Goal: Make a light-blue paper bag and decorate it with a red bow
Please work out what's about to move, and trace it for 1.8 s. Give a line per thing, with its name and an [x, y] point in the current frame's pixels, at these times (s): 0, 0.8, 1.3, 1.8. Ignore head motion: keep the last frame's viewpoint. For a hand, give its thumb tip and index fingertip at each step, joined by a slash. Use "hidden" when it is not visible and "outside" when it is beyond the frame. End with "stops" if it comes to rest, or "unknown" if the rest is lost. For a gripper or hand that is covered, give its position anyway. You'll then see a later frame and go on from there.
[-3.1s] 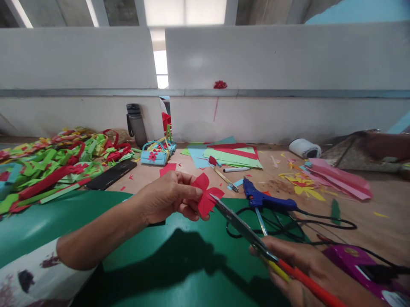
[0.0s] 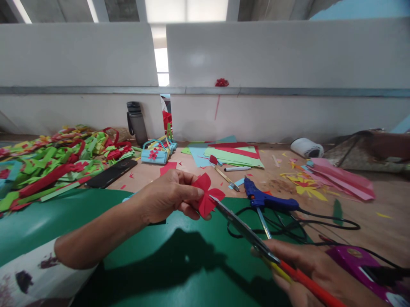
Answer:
right hand: [265, 266]/[253, 275] [263, 270]/[256, 282] [267, 265]/[254, 264] unknown

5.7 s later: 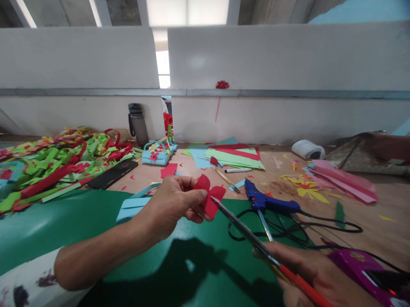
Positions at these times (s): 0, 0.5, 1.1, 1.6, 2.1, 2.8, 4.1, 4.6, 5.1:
red paper flower cutout: [209, 195] [210, 195] [196, 192] [226, 238] [237, 253] [236, 263] [239, 257] [238, 255] [233, 247]
large scissors with red and yellow handles: hidden hidden [242, 259] outside stops
left hand: [212, 195]/[208, 202] [213, 196]/[208, 202] [200, 191]/[188, 194] [235, 243]/[225, 246] [243, 255]/[238, 253] [248, 266]/[234, 265] [251, 272]/[236, 269] [246, 264]/[242, 260] [238, 252]/[238, 247]

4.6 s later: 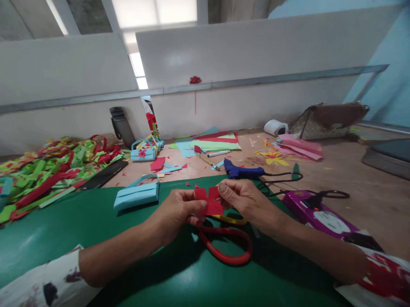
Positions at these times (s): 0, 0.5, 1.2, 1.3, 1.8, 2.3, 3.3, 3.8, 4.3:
red paper flower cutout: [209, 201] [207, 199] [212, 205] [211, 208] [209, 197] [208, 196] [174, 181] [153, 159] [161, 151]
large scissors with red and yellow handles: [202, 223] [202, 223] [202, 223] [202, 223] [202, 223] [202, 223] [197, 218] [200, 197] [206, 196]
left hand: [214, 205]/[214, 206] [210, 201]/[212, 200] [217, 204]/[212, 207] [215, 206]/[210, 210] [213, 202]/[210, 202] [213, 203]/[210, 203] [178, 182]/[170, 187] [156, 159]/[149, 165] [167, 148]/[160, 156]
right hand: [212, 189]/[222, 204] [212, 205]/[219, 210] [215, 198]/[216, 203] [214, 200]/[214, 205] [214, 196]/[217, 203] [212, 202]/[219, 209] [225, 231]/[210, 220] [221, 227]/[207, 203] unknown

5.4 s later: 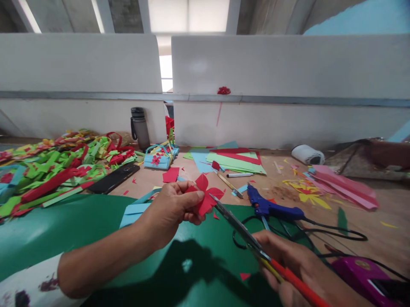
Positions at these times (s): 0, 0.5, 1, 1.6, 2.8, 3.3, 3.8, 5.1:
right hand: [254, 281]/[249, 265] [255, 283]/[250, 265] [256, 282]/[249, 262] [258, 281]/[251, 262] [261, 274]/[248, 263] [262, 284]/[256, 274] [260, 286]/[260, 282] [264, 257]/[253, 269]

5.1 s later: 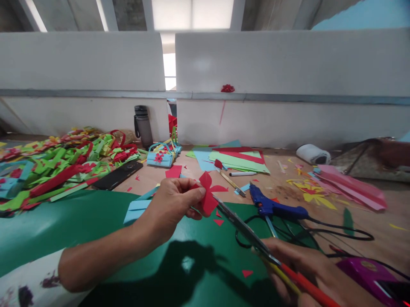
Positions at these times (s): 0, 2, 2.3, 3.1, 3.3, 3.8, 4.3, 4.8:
red paper flower cutout: [209, 192] [209, 196] [210, 196] [205, 190] [199, 178] [228, 218] [244, 266] [240, 269]
large scissors with red and yellow handles: [266, 252] [266, 256] [266, 256] [262, 256] [261, 256] [225, 281] [239, 306] [239, 306]
left hand: [212, 190]/[206, 201] [211, 194]/[210, 204] [211, 195]/[209, 205] [206, 188]/[202, 195] [202, 177]/[195, 184] [241, 228]/[223, 221] [253, 266]/[245, 268] [251, 275]/[239, 275]
right hand: [267, 256]/[256, 267] [267, 286]/[262, 285] [268, 295]/[264, 285] unknown

